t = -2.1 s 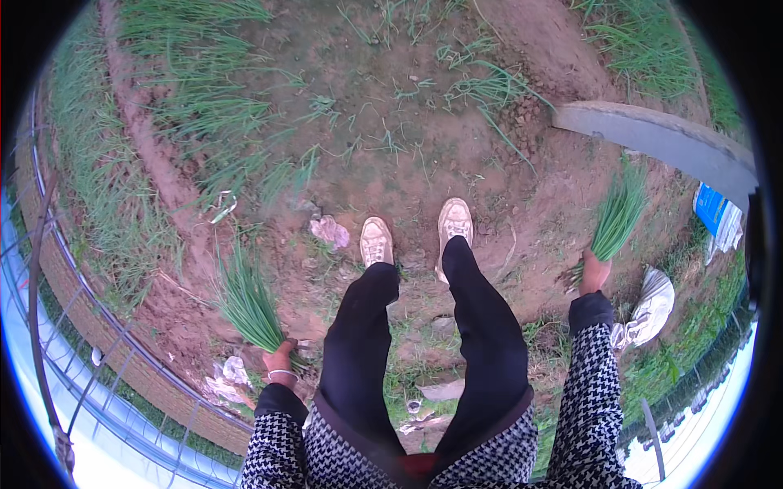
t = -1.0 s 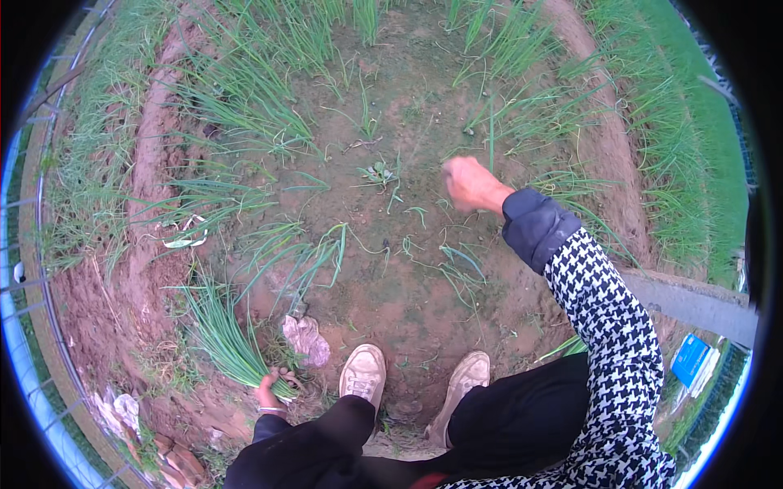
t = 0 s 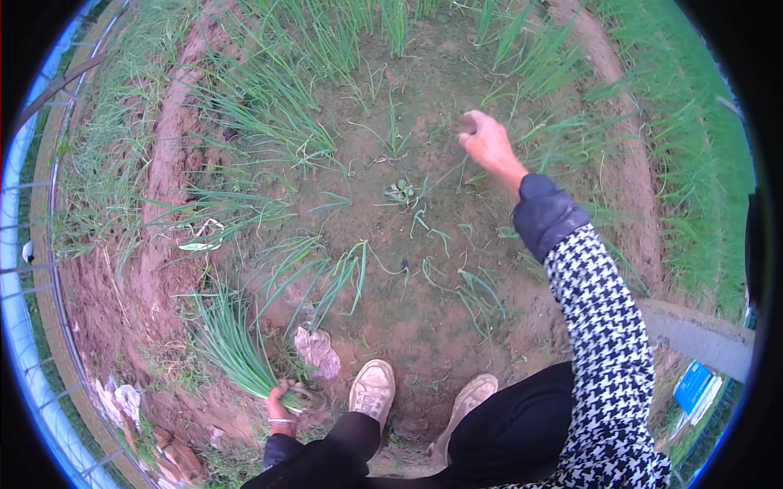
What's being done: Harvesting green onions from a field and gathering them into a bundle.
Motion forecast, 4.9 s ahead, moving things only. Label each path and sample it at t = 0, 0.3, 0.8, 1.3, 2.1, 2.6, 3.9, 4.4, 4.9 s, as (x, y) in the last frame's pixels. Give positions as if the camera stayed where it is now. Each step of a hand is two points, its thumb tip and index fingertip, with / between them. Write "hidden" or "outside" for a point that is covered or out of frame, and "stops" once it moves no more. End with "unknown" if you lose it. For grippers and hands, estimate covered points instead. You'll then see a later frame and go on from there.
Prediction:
bunch of green onions with white stems and roots: (241, 355) (225, 350) (241, 343) (237, 342) (233, 336) (233, 334) (210, 371) (191, 386) (191, 381)
left hand: (282, 385)/(285, 379) (270, 371)/(274, 367) (280, 361)/(284, 356) (273, 359)/(279, 353) (273, 354)/(279, 350) (274, 355)/(280, 349) (247, 374)/(250, 366) (228, 385)/(228, 378) (227, 382)/(225, 378)
right hand: (463, 135)/(464, 118) (506, 123)/(493, 107) (552, 342)/(556, 328) (545, 343)/(549, 336) (535, 346)/(537, 341) (568, 325)/(576, 323) (514, 377)/(518, 369) (448, 331)/(443, 326) (290, 359)/(287, 342)

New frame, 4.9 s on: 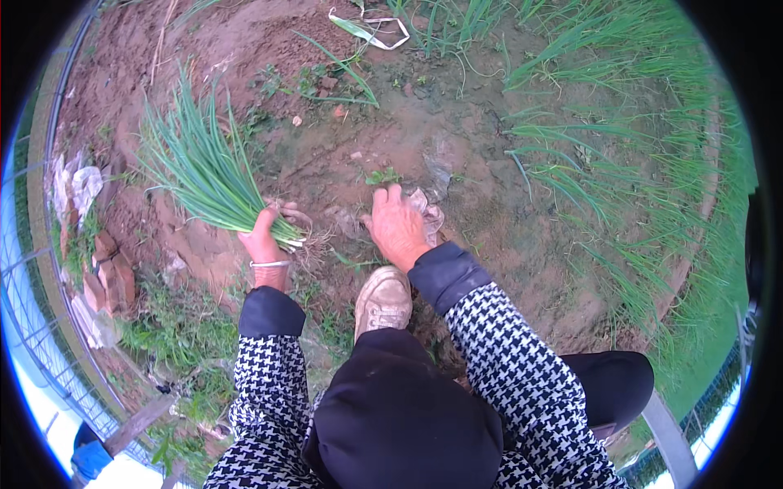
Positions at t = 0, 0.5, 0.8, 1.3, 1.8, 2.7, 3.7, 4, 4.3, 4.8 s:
bunch of green onions with white stems and roots: (218, 181) (187, 176) (146, 176) (218, 120) (235, 107) (232, 107) (232, 106) (226, 100) stops
bent wooden stick: (300, 219) (274, 200) (246, 191) (289, 150) (292, 134) (289, 133) (291, 143) stops
small light-green weed: (382, 177) (382, 177) (382, 177) (382, 177) (396, 200) (338, 222) hidden hidden hidden hidden
left hand: (272, 206)/(270, 199) (247, 192)/(247, 185) (209, 186)/(209, 178) (262, 134)/(262, 128) (267, 116)/(274, 114) (267, 117)/(273, 116) (265, 125)/(270, 123) stops
right hand: (368, 218)/(380, 198) (369, 234)/(385, 239) (316, 301)/(312, 277) (456, 179)/(468, 182) (399, 180)/(421, 176) (361, 195)/(379, 203) (430, 85)/(445, 78) (430, 85)/(436, 79) (465, 72)/(475, 69) (497, 55)/(514, 57)

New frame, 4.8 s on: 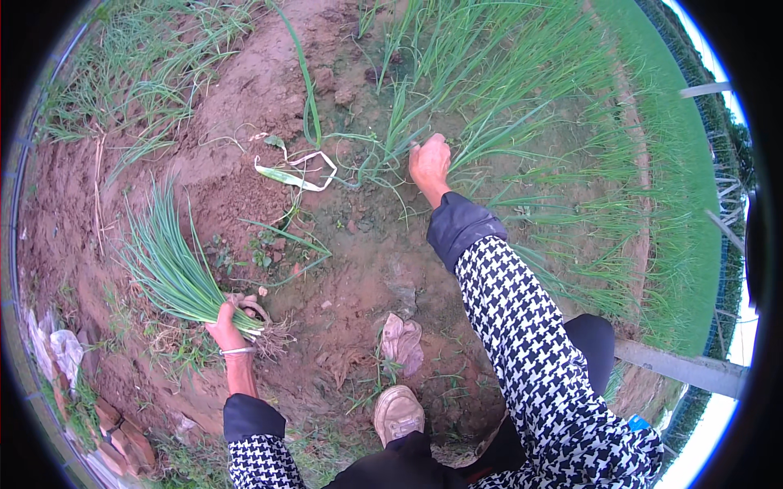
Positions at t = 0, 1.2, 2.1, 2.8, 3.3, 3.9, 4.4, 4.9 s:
right hand: (417, 147)/(433, 141) (447, 142)/(448, 142) (378, 136)/(380, 129) (355, 118)/(367, 116) (397, 94)/(399, 97) (405, 87)/(408, 85) (422, 139)/(426, 132) (408, 162)/(411, 159)

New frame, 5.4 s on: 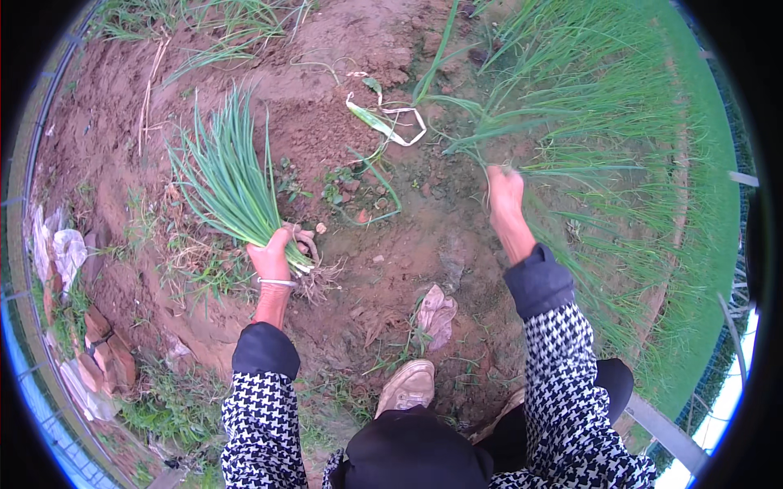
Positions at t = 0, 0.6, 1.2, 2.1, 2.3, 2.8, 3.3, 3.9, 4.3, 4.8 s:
bunch of green onions with white stems and roots: (242, 196) (241, 194) (240, 193) (187, 259) (166, 308) (149, 346) (253, 246) (222, 288) (239, 276) (239, 277)
bent wooden stick: (310, 243) (311, 239) (314, 237) hidden hidden hidden (352, 299) (447, 136) (428, 109) (424, 118)
pale withered onion stalk: (385, 125) (385, 125) (385, 125) (385, 125) (385, 125) (272, 269) (262, 364) stops
dark broad-leaved weed: (338, 185) (338, 185) (338, 185) (282, 309) hidden hidden hidden hidden hidden hidden
thin bent green onion leaf: (388, 189) (388, 189) (367, 241) (377, 194) stops
left hand: (286, 228)/(291, 224) (286, 226)/(289, 222) (293, 223)/(294, 221) (249, 303)/(242, 287) (227, 342)/(220, 330) (233, 376)/(224, 358) (329, 305)/(326, 281) (308, 337)/(302, 315) (292, 301)/(288, 291) (295, 305)/(292, 296)
right hand: (487, 166)/(485, 168) (384, 155)/(388, 145) (377, 205)/(383, 193) (289, 307)/(280, 288) (313, 200)/(318, 174) (307, 327)/(292, 321) (363, 340)/(373, 315) (500, 165)/(490, 189) (440, 104)/(455, 115) (385, 127)/(387, 125)

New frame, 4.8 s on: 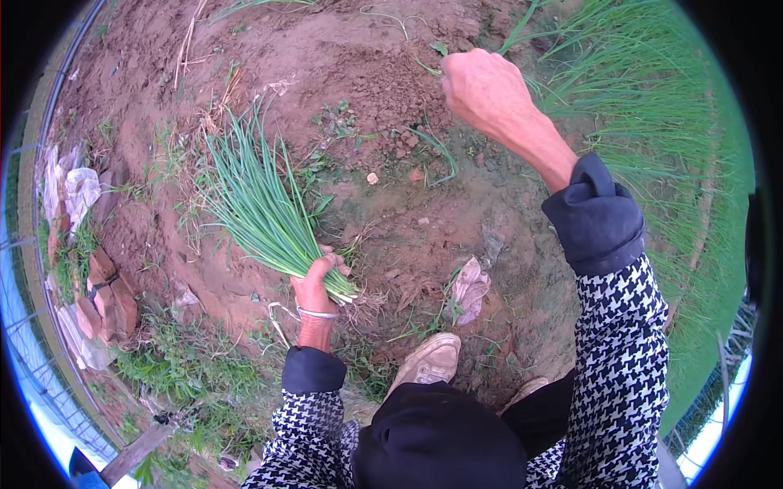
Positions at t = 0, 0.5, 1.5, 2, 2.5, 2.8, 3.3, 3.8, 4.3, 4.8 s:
bunch of green onions with white stems and roots: (272, 218) (277, 207) (277, 207) (274, 207) (276, 200) (274, 201) (280, 200) (274, 203) (274, 208) (280, 201)
bent wooden stick: (493, 86) (486, 94) (461, 110) (476, 143) (476, 143) (476, 143) (487, 143) (478, 112) (456, 115) (436, 118)
thin bent green onion leaf: (440, 152) (440, 152) (440, 152) (465, 199) (484, 193) stops
right hand: (466, 81)/(466, 81) (496, 87)/(499, 95) (459, 144)/(463, 138) (472, 209)/(475, 205) (525, 178)/(536, 174) (537, 200)/(545, 195) (506, 185)/(512, 182) (499, 116)/(507, 119) (412, 102)/(412, 99) (448, 122)/(460, 122)

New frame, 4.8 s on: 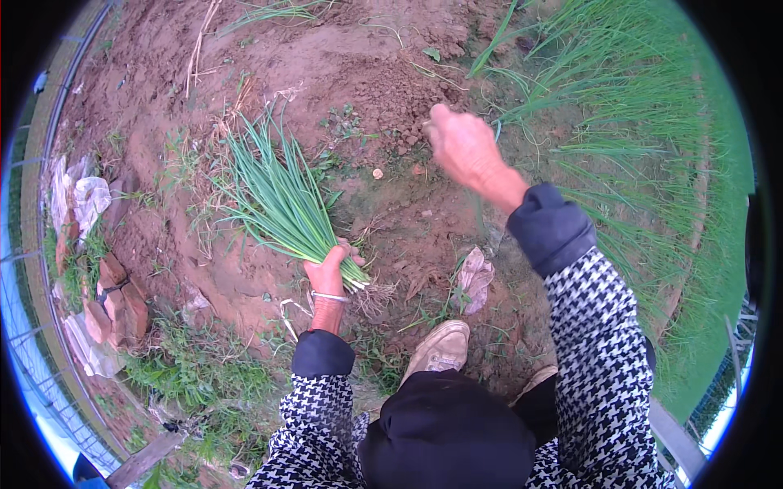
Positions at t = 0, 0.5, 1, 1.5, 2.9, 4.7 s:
bent wooden stick: (427, 125) (428, 138) (428, 153) (509, 142) (494, 198) hidden
right hand: (437, 125)/(448, 125) (395, 178)/(396, 167) (441, 150)/(447, 160) (533, 144)/(539, 146) (512, 201)/(521, 200) (547, 139)/(551, 143)

